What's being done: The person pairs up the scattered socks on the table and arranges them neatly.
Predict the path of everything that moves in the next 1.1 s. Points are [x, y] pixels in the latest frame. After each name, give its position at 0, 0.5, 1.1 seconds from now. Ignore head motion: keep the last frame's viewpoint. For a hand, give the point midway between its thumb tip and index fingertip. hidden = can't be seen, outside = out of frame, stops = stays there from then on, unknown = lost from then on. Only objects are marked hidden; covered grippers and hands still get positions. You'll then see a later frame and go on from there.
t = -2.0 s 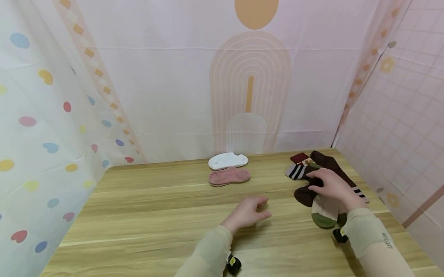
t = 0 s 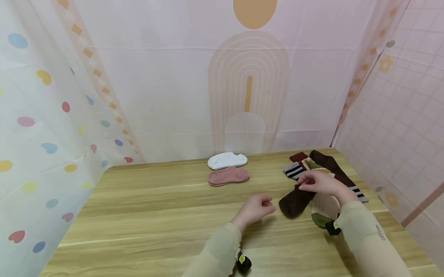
right hand: [288, 185] [285, 171] unknown

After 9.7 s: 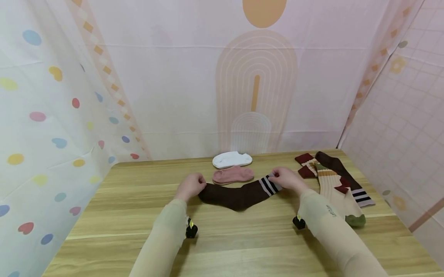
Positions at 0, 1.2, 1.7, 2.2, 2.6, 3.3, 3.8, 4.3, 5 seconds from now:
left hand: [194, 184] [195, 179] [222, 190] [233, 203] [232, 208] [233, 207] [212, 196] [205, 198] [205, 196]
right hand: [262, 178] [258, 176] [258, 176] [260, 177] [259, 176] [259, 173] [254, 183] [253, 189] [253, 188]

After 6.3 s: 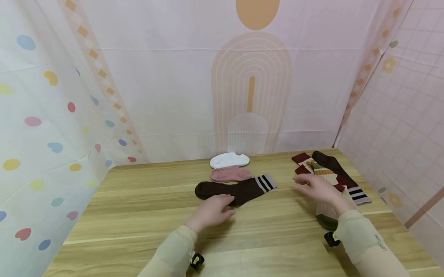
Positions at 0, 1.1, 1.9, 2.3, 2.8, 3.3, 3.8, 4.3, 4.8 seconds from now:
brown sock with striped grey cuff: [340, 172] [340, 172] [340, 172] [340, 172] [340, 170] [341, 168] [345, 168] [332, 176] [324, 190]
left hand: [224, 203] [248, 216] [265, 218] [270, 219] [276, 218] unknown
right hand: [283, 182] [338, 189] [345, 194] [348, 195] [350, 190] [354, 178] [344, 174] [311, 192] [298, 217]

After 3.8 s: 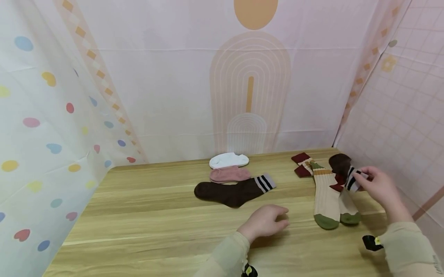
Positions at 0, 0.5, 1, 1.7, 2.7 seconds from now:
brown sock with striped grey cuff: [343, 168] [331, 176] [322, 190] [318, 195] [317, 194]
left hand: [278, 215] [269, 207] [264, 202] [263, 198] [265, 198]
right hand: [343, 173] [310, 192] [297, 217] [322, 194] [315, 195]

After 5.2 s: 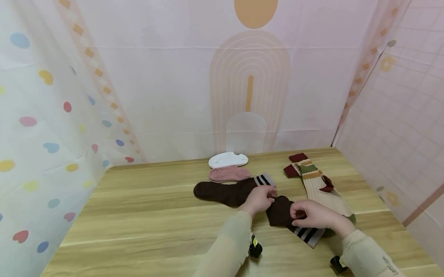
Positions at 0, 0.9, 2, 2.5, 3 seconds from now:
brown sock with striped grey cuff: [286, 215] [288, 216] [286, 215] [277, 205] [281, 198]
left hand: [265, 194] [265, 197] [258, 194] [246, 186] [234, 176]
right hand: [283, 220] [301, 230] [302, 227] [303, 213] [310, 192]

